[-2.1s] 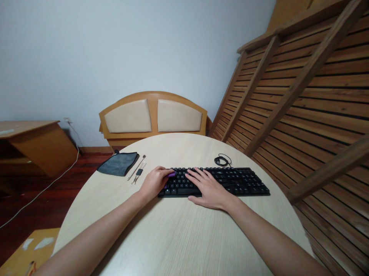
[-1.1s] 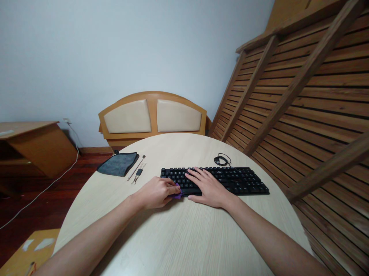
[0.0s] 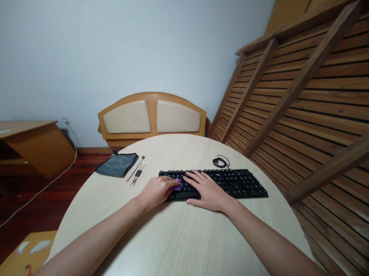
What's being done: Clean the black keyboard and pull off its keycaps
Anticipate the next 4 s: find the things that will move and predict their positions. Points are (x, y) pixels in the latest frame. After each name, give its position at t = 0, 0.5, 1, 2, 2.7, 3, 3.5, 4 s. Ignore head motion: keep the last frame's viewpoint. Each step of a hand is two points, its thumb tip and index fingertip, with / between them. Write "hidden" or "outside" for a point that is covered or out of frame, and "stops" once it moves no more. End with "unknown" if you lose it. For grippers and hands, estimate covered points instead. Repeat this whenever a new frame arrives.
small purple cleaning cloth: (178, 184) (180, 200) (180, 199) (167, 177) (177, 183) (180, 189) (176, 177) (178, 183)
left hand: (171, 188)/(182, 185) (176, 203)/(185, 200) (176, 205)/(184, 200) (164, 180)/(167, 176) (170, 187)/(179, 183) (173, 195)/(183, 190) (171, 178)/(178, 174) (174, 186)/(182, 183)
right hand: (188, 203)/(183, 178) (188, 204)/(183, 178) (192, 204)/(186, 177) (200, 205)/(195, 174) (194, 207)/(190, 174) stops

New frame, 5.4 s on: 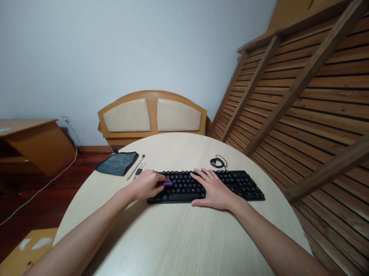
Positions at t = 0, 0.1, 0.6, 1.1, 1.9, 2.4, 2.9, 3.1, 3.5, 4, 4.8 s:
black keyboard: (204, 186) (203, 186) (202, 186) (200, 187) (198, 187) (197, 187) (197, 188) (197, 188) (194, 188) stops
small purple cleaning cloth: (167, 183) (166, 181) (178, 183) (174, 181) (179, 188) (174, 178) (182, 189) (183, 195) (175, 174) (177, 181) (177, 181)
left hand: (164, 184)/(170, 184) (163, 181)/(170, 181) (173, 188)/(182, 185) (171, 182)/(180, 180) (174, 192)/(184, 189) (169, 181)/(177, 175) (176, 192)/(186, 190) (176, 198)/(187, 197) (170, 178)/(175, 172) (173, 185)/(180, 182) (173, 183)/(181, 178)

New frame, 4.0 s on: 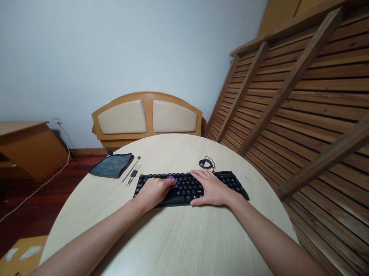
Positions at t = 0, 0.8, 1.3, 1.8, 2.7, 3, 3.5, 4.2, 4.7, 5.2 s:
small purple cleaning cloth: (173, 181) (172, 181) (175, 184) (176, 192) (176, 187) (177, 191) (172, 182) (176, 185) (177, 177) (178, 190)
left hand: (169, 185)/(176, 182) (168, 183)/(176, 179) (169, 187)/(177, 182) (171, 196)/(180, 193) (172, 191)/(181, 188) (172, 196)/(183, 194) (167, 183)/(177, 180) (172, 189)/(179, 187) (172, 178)/(179, 174) (174, 193)/(182, 192)

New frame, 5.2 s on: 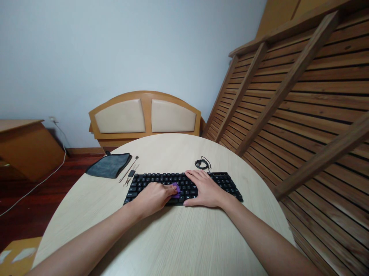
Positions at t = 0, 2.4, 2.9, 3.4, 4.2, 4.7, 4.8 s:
small purple cleaning cloth: (176, 190) (181, 201) (180, 189) (177, 197) (176, 196) (172, 180) (172, 181)
left hand: (172, 194)/(180, 192) (176, 201)/(185, 197) (174, 190)/(183, 186) (171, 199)/(181, 196) (172, 201)/(182, 200) (166, 181)/(173, 177) (167, 183)/(174, 180)

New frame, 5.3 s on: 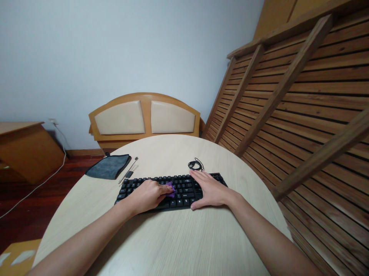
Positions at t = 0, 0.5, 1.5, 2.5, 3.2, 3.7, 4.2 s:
small purple cleaning cloth: (170, 189) (172, 200) (176, 190) (179, 185) (179, 204) (184, 182) (183, 190)
left hand: (167, 193)/(176, 192) (168, 205)/(179, 206) (173, 194)/(182, 192) (174, 188)/(183, 185) (176, 210)/(186, 210) (179, 183)/(186, 180) (180, 196)/(189, 194)
right hand: (193, 210)/(188, 171) (194, 210)/(189, 172) (204, 210)/(195, 172) unknown

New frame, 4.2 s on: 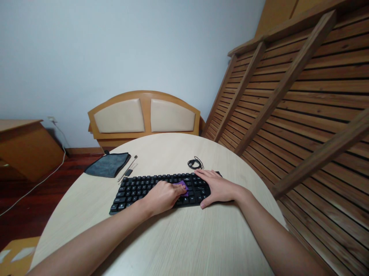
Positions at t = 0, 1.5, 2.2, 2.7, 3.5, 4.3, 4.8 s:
small purple cleaning cloth: (182, 189) (189, 196) (195, 203) (190, 182) (192, 201) (181, 187) (186, 199)
left hand: (179, 194)/(188, 192) (187, 201)/(196, 200) (189, 202)/(197, 202) (185, 182)/(190, 181) (185, 200)/(195, 200) (177, 191)/(187, 188) (177, 198)/(188, 195)

